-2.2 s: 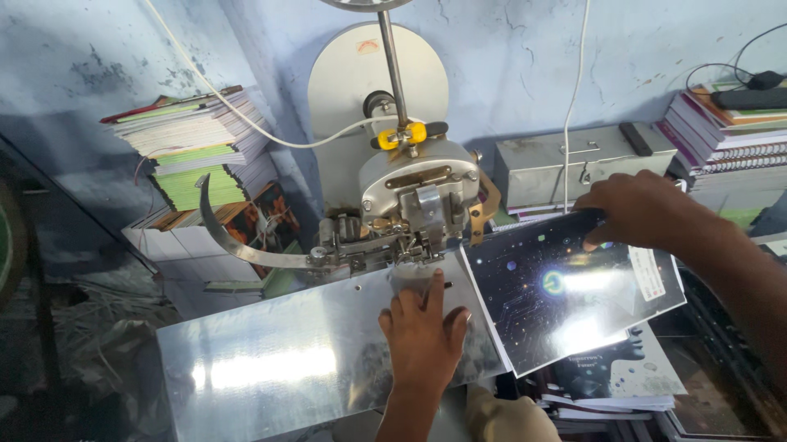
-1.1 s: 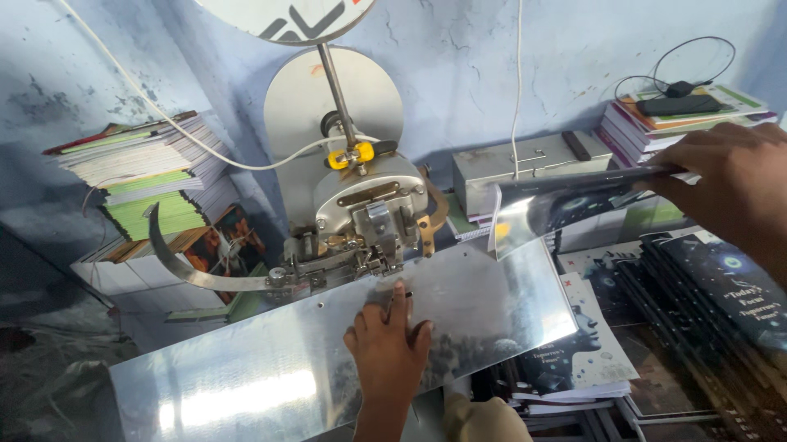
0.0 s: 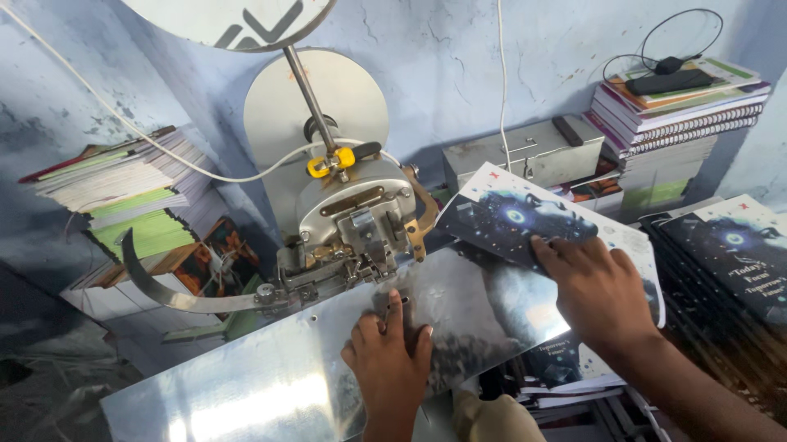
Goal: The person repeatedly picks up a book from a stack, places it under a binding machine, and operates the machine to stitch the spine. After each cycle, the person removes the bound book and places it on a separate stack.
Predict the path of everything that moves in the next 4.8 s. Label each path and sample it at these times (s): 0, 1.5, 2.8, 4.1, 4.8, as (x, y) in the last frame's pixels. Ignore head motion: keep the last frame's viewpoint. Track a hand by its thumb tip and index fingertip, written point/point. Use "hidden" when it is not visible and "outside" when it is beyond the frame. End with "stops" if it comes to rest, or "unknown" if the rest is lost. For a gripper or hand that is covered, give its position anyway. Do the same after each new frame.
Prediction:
stitched notebook with blue face cover: (550, 237) (541, 250) (541, 272) (631, 268) (606, 290)
left hand: (430, 332)/(394, 296) (498, 272)/(515, 278) (497, 275)/(513, 290) (506, 284)/(514, 298) (510, 290)/(518, 305)
right hand: (573, 279)/(538, 235) (529, 314)/(515, 262) (622, 331)/(594, 327) (654, 351)/(648, 340) (601, 362)/(598, 364)

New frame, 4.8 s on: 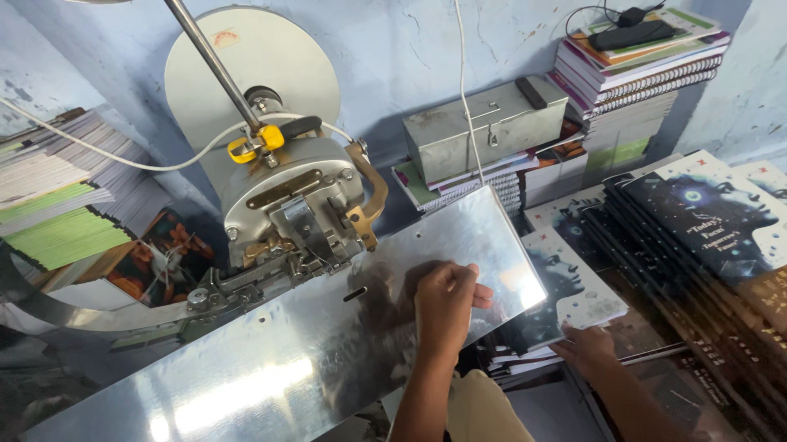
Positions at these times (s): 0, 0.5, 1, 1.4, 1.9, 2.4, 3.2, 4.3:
stitched notebook with blue face cover: (564, 285) (527, 318) stops
left hand: (473, 268)/(481, 283) (475, 270)/(482, 286) (475, 273)/(481, 283) (480, 279)/(486, 285) (484, 297)/(488, 297) (428, 309)/(425, 291) (286, 337)/(257, 328) (250, 362)/(234, 333)
right hand: (568, 326)/(565, 327) (596, 350)/(576, 322) (567, 229)/(573, 211) (480, 221)/(475, 193) (434, 238)/(437, 202) (432, 235)/(436, 204) (432, 237)/(436, 206) (328, 329)/(313, 296)

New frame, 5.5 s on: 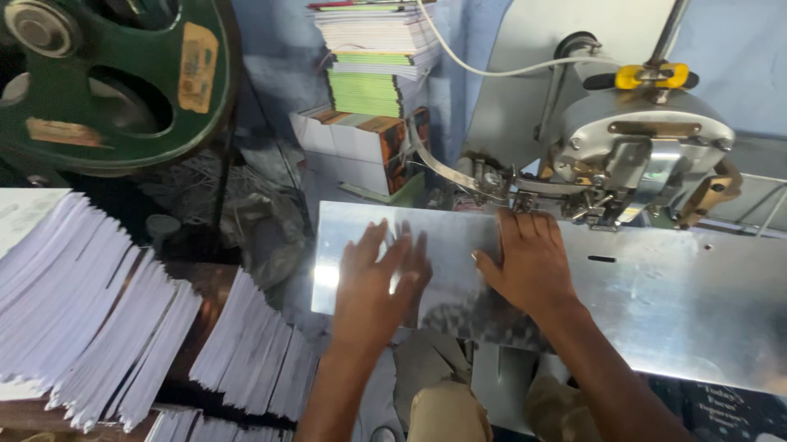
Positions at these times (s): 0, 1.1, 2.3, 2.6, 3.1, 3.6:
unstitched notebook with blue face cover: (20, 214) (20, 214) outside outside outside outside
left hand: (411, 278)/(403, 238) (86, 307)/(11, 256) outside (14, 343)/(8, 320) (47, 361)/(45, 314) (63, 372)/(63, 324)
right hand: (478, 258)/(503, 210) (480, 259)/(505, 213) (481, 262)/(508, 210) (481, 262)/(509, 217) (389, 330)/(388, 293) (272, 326)/(280, 272)

